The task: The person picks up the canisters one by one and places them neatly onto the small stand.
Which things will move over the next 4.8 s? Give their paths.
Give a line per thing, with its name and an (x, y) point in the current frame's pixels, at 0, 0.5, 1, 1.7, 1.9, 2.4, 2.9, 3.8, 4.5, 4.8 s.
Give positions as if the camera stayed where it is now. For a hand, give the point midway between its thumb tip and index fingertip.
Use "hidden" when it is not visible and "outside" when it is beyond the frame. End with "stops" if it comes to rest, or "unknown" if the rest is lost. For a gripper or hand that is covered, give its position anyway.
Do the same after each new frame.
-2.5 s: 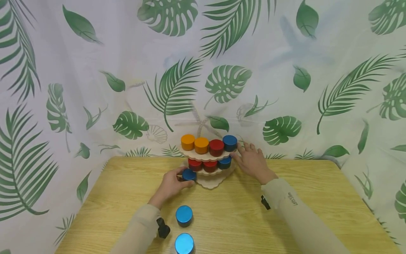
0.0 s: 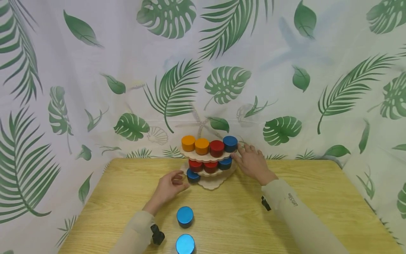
blue round canister: (185, 217) (185, 217) (185, 217) (185, 217) (185, 216) (186, 215) (191, 204) (204, 190) (206, 188) (206, 186)
left hand: (194, 174) (191, 183) (189, 198) (190, 205) (192, 206) (193, 207) (199, 197) (211, 185) (213, 182) (212, 180)

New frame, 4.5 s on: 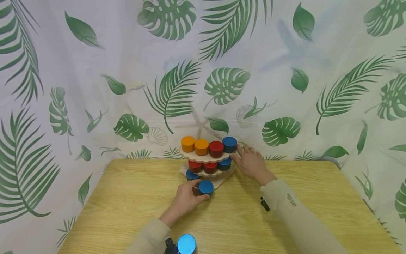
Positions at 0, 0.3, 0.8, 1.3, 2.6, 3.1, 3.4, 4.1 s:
left hand: (212, 183) (212, 181) (211, 181) (210, 181) (209, 187) (202, 199) (200, 207) (198, 220)

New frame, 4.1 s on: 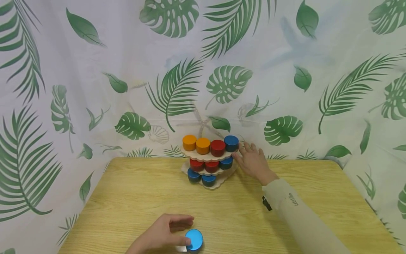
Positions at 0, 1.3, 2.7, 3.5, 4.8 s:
blue round canister: (194, 241) (196, 238) (224, 194) (229, 187) (226, 181)
left hand: (199, 219) (203, 226) (230, 187) (234, 181) (231, 177)

